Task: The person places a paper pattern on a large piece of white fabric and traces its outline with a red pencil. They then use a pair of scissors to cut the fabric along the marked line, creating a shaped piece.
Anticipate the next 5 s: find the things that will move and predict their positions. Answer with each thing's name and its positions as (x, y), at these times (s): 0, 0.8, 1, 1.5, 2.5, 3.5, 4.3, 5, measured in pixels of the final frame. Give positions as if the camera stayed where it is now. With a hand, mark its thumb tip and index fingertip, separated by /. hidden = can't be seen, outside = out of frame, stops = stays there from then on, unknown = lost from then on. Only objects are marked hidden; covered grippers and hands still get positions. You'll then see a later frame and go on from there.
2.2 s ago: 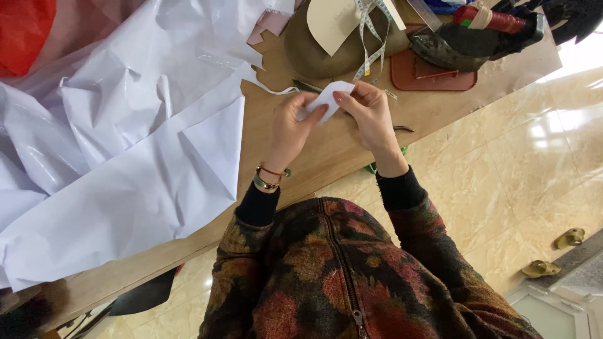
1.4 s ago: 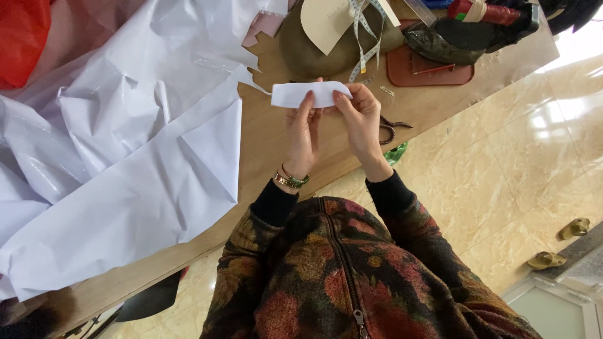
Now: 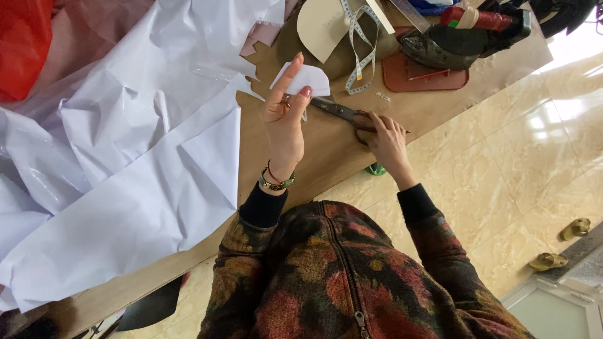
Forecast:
white fabric strip: (306, 81) (318, 74) (316, 74) (324, 76) (319, 67) (316, 65) (330, 74) (330, 75)
large metal scissors: (351, 115) (377, 132) (377, 132) (377, 132) (353, 115) (380, 133) (358, 123) (359, 126)
left hand: (307, 91)/(298, 62) (316, 88)/(308, 58) (316, 82)/(308, 58) (320, 87)/(315, 57) (316, 69)/(314, 49) (308, 71)/(301, 46) (325, 79)/(321, 51) (326, 80)/(322, 51)
right hand: (371, 141)/(372, 112) (338, 106)/(340, 78) (339, 107)/(339, 85) (346, 89)/(343, 92) (368, 128)/(371, 107) (361, 168)/(357, 140) (371, 157)/(344, 115) (370, 159)/(343, 117)

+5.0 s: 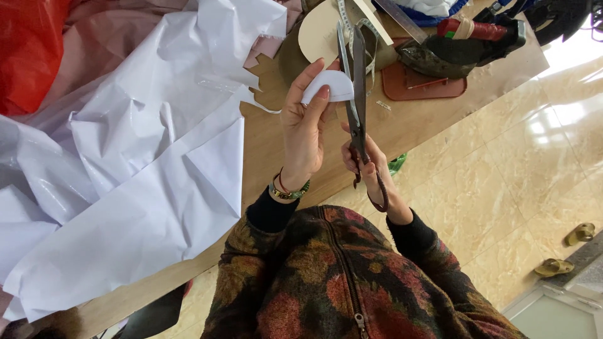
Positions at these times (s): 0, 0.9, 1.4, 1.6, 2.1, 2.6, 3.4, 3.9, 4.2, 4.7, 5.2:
large metal scissors: (359, 134) (360, 133) (364, 134) (366, 134) (369, 132) (370, 132) (371, 132) (372, 133) (374, 135) stops
left hand: (326, 90)/(321, 63) (328, 91)/(321, 61) (329, 91)/(321, 60) (330, 89)/(322, 58) (332, 91)/(318, 52) stops
right hand: (370, 165)/(343, 125) (370, 165)/(345, 128) (373, 168)/(351, 129) (376, 169)/(351, 130) (380, 168)/(357, 130) (380, 168)/(359, 132) (382, 167)/(361, 134) (383, 168)/(363, 133) (386, 168)/(366, 134) stops

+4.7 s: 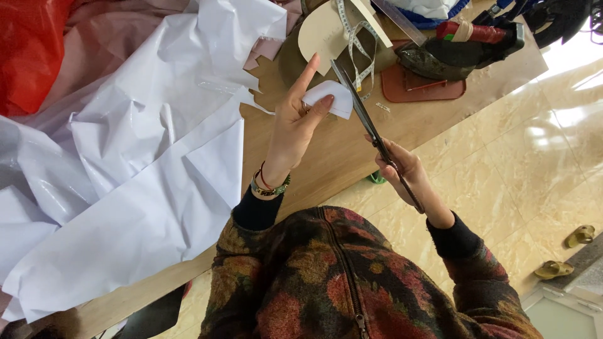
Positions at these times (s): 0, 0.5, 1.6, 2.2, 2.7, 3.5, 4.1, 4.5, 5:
white fabric strip: (331, 96) (330, 97) (314, 92) (328, 100) (317, 107) (306, 139) (306, 137) stops
large metal scissors: (375, 137) (376, 139) (358, 139) (390, 105) (377, 92) (361, 118) (372, 172) (363, 176) (365, 166)
left hand: (330, 98)/(316, 56) (330, 99)/(316, 58) (307, 99)/(300, 72) (329, 111)/(318, 79) (313, 111)/(299, 81) (268, 150)/(257, 134) (318, 165)/(321, 149) (313, 158)/(314, 143) (305, 161)/(301, 145)
right hand: (384, 166)/(368, 137) (385, 166)/(369, 137) (355, 163)/(361, 137) (366, 122)/(370, 109) (339, 112)/(354, 100) (351, 129)/(365, 123) (356, 183)/(369, 181) (348, 186)/(362, 181) (353, 180)/(369, 163)

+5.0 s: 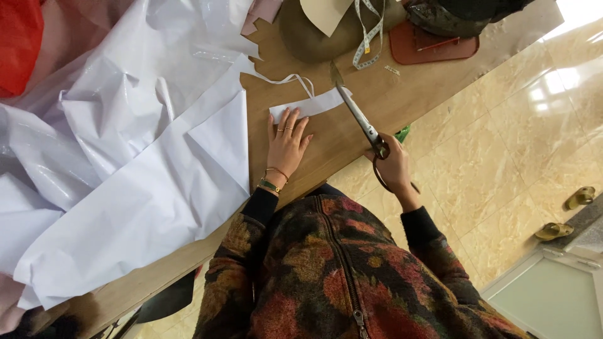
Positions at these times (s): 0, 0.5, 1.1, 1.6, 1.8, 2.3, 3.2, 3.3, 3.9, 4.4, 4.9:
white fabric strip: (309, 106) (313, 105) (311, 107) (311, 107) (311, 107) (311, 107) (313, 108) (313, 109) (291, 118) (314, 135) (313, 137)
large metal scissors: (374, 137) (375, 103) (386, 74) (386, 71) (384, 71) (390, 75) stops
left hand: (312, 135)/(307, 118) (308, 128)/(295, 110) (340, 129)/(337, 126) (330, 124)/(327, 117) (332, 124)/(329, 116) (338, 126)/(334, 117) (344, 115)/(336, 112) (341, 113)/(340, 119) (254, 155)/(253, 159) (248, 162)/(242, 164) (271, 153)/(261, 143)
right hand: (362, 152)/(379, 134) (375, 120)/(379, 95) (402, 92)/(387, 66) (403, 87)/(387, 68) (402, 90)/(386, 70) (356, 101)/(360, 91) (349, 104)/(353, 102) (343, 114)/(346, 112) (348, 98)/(355, 94) (385, 100)/(390, 92) (371, 107)/(378, 89)

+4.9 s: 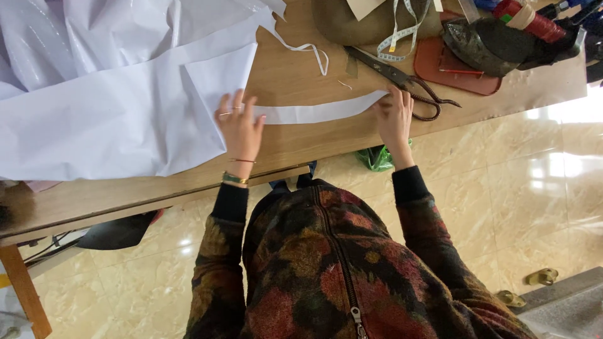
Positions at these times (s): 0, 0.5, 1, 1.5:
white fabric strip: (309, 114) (313, 110) (314, 86) (299, 81)
left hand: (262, 114)/(255, 99) (268, 130)/(264, 126) (275, 137)/(269, 137) (311, 136)/(309, 139)
right hand: (375, 104)/(388, 89) (382, 87)/(375, 75) (368, 29)/(361, 16) (334, 34)/(320, 14)

